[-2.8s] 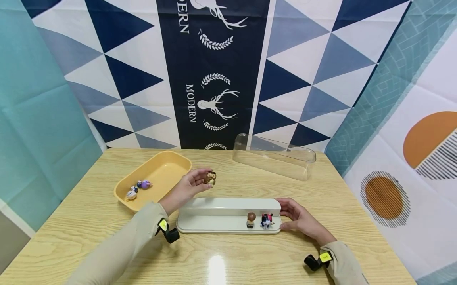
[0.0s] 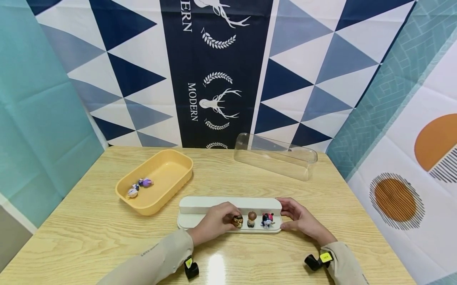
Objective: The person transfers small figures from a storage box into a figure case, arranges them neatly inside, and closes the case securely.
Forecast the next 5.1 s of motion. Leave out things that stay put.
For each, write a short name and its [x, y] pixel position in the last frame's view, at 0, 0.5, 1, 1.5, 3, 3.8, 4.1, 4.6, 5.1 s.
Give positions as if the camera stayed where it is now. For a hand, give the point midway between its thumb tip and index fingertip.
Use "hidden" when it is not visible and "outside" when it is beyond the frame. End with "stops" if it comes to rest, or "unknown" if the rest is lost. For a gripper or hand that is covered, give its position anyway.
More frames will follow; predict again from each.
left hand: [247, 224] [245, 222] [246, 219] [245, 218] [198, 170] [173, 159] [170, 164] [163, 172] [160, 180]

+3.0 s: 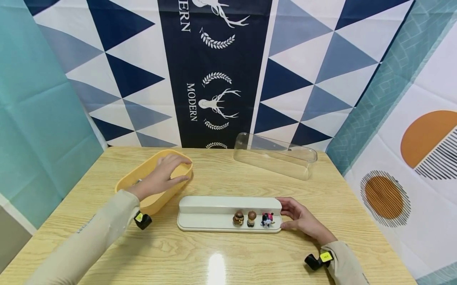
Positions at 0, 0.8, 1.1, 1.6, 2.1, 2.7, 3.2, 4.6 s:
purple-hatted figurine: [145, 184] [145, 184] [145, 184] [145, 184] [146, 182] [147, 184] [151, 177] [167, 164]
left hand: [198, 171] [173, 160] [170, 165] [163, 173] [159, 180] [157, 182] [161, 179] [180, 169]

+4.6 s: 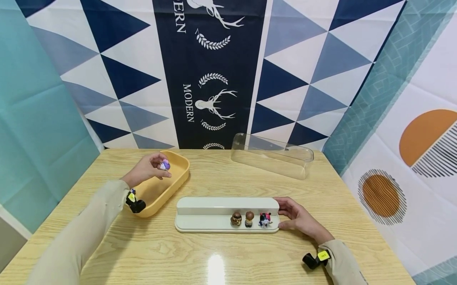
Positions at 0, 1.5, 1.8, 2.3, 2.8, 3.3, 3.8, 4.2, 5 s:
purple-hatted figurine: [164, 165] [193, 175] [197, 180] [205, 191] [211, 202] [217, 211] [221, 218] stops
left hand: [177, 170] [202, 178] [207, 183] [214, 194] [221, 205] [227, 214] [231, 221] [231, 222] [226, 218]

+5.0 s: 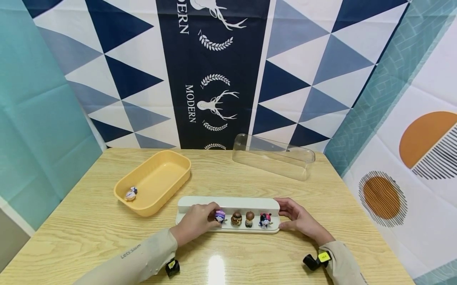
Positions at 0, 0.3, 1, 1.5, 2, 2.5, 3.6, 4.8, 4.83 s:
white-hatted figurine: [131, 194] [131, 194] [131, 194] [131, 194] [131, 194] [133, 195] [137, 192] [160, 165] [160, 165]
left hand: [228, 219] [222, 217] [192, 191] [166, 183] [150, 190] [143, 195] [142, 193] [167, 164] [168, 164]

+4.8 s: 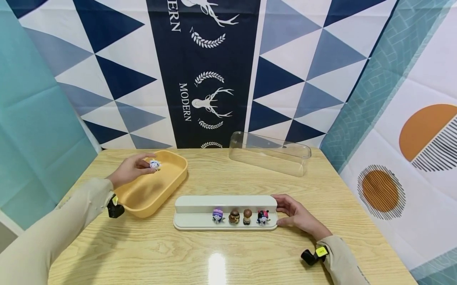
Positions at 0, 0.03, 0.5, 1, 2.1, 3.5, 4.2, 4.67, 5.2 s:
white-hatted figurine: [155, 165] [155, 165] [163, 163] [172, 167] [192, 194] [201, 217] stops
left hand: [163, 164] [163, 164] [169, 163] [179, 168] [200, 192] [210, 219] [209, 216] [205, 214] [193, 205]

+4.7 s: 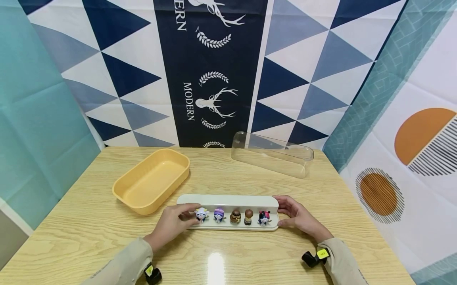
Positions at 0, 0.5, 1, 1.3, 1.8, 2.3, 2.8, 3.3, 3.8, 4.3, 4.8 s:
left hand: [207, 214] [195, 206] [190, 206] [187, 207] [187, 211] stops
right hand: [283, 211] [282, 211] [282, 211] [282, 211] [282, 210] [282, 211] [283, 210] [297, 186] [298, 161] [299, 155] [301, 155]

